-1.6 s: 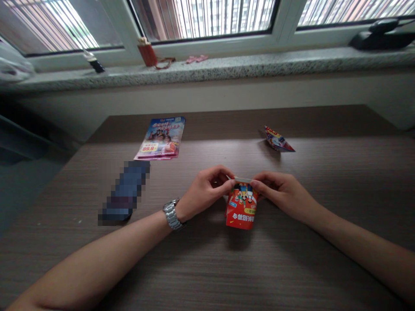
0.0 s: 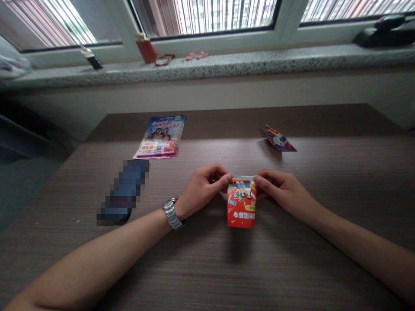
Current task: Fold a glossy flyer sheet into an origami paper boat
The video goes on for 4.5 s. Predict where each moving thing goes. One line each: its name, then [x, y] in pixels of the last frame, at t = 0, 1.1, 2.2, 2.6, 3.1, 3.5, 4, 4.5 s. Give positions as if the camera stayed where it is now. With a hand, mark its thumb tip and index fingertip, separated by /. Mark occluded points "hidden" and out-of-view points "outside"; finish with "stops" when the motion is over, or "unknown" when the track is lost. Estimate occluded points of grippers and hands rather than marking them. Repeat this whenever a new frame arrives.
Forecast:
red and white glossy flyer: [241, 202] [243, 203] [243, 199] [243, 201] [244, 201] [242, 195] [244, 196] [242, 190]
left hand: [236, 178]/[230, 183] [238, 182]/[233, 183] [236, 179]/[229, 181] [236, 181]/[231, 183] [237, 181]/[232, 183] [234, 176]/[227, 179] [234, 177]/[228, 179] [232, 173]/[225, 176]

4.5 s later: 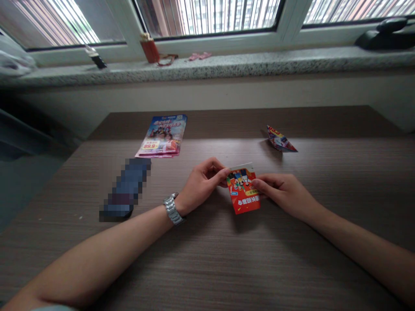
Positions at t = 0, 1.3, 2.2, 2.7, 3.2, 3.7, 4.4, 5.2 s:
red and white glossy flyer: [243, 189] [244, 185] [242, 199] [242, 193] [243, 188] [246, 185] [251, 186] [237, 180]
left hand: [233, 172]/[226, 176] [231, 171]/[224, 173] [238, 180]/[234, 182] [235, 177]/[229, 182] [233, 174]/[226, 179] [233, 175]/[231, 178] [242, 207]/[251, 183] [238, 197]/[242, 176]
right hand: [252, 183]/[245, 189] [254, 183]/[250, 190] [251, 190]/[250, 197] [255, 183]/[252, 193] [259, 177]/[258, 189] [260, 173]/[258, 178] [261, 178]/[251, 171] [255, 189]/[245, 187]

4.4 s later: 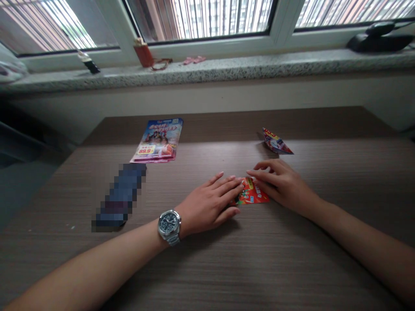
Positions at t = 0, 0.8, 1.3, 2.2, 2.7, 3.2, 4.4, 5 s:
red and white glossy flyer: [248, 191] [233, 184] [237, 188] stops
left hand: [239, 212]/[247, 188] [235, 203]/[239, 181] [236, 206]/[246, 186] stops
right hand: [258, 182]/[248, 175] [251, 193]/[242, 191] [249, 183]/[249, 185] [248, 198]/[250, 198] [251, 208]/[252, 207] [249, 191]/[249, 193] [245, 168]/[247, 171] [246, 182]/[248, 183]

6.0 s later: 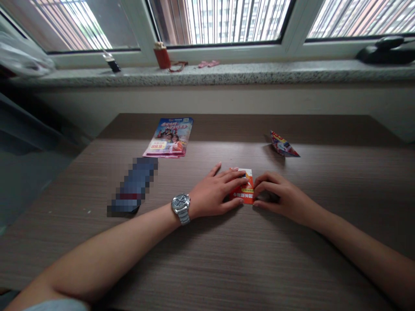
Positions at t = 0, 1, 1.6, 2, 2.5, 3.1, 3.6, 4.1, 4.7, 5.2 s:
red and white glossy flyer: [241, 186] [246, 179] [245, 179] [243, 181] [243, 181] [240, 175] [240, 175] [241, 176] stops
left hand: [243, 203]/[251, 182] [231, 183]/[235, 170] [240, 199]/[246, 188] [242, 196]/[239, 190] [234, 187]/[248, 181] [226, 177]/[232, 172] [239, 195]/[241, 179] [240, 197]/[244, 183] [244, 206]/[252, 192] [242, 206]/[256, 194]
right hand: [255, 203]/[254, 199] [259, 193]/[248, 185] [257, 190]/[247, 174] [255, 191]/[244, 176] [257, 199]/[248, 193] [259, 202]/[252, 191] [259, 201]/[250, 188] [261, 196]/[253, 192] [262, 184]/[258, 182] [257, 182]/[259, 178]

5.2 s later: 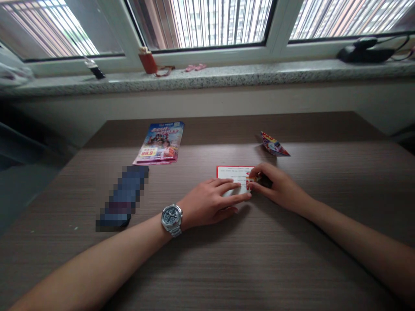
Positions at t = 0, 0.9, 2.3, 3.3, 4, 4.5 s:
left hand: [237, 210]/[250, 197] [237, 210]/[246, 194] [237, 209]/[246, 194] [233, 204]/[240, 194] [236, 214]/[244, 199] [236, 214]/[243, 199]
right hand: [250, 184]/[252, 180] [243, 180]/[245, 179] [254, 200]/[241, 188] stops

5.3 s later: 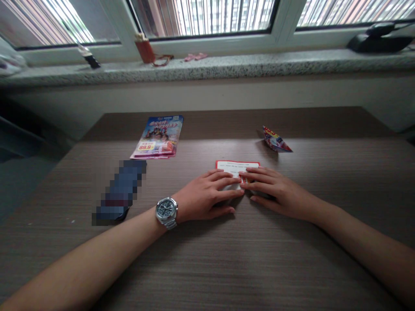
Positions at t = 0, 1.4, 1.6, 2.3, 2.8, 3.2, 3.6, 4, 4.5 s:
right hand: [254, 198]/[240, 188] [253, 189]/[248, 186] [249, 189]/[250, 190] [254, 179]/[258, 181] [262, 170]/[268, 174] [257, 183]/[248, 176] [251, 187]/[250, 186] [250, 186]/[250, 188] [260, 169]/[263, 172]

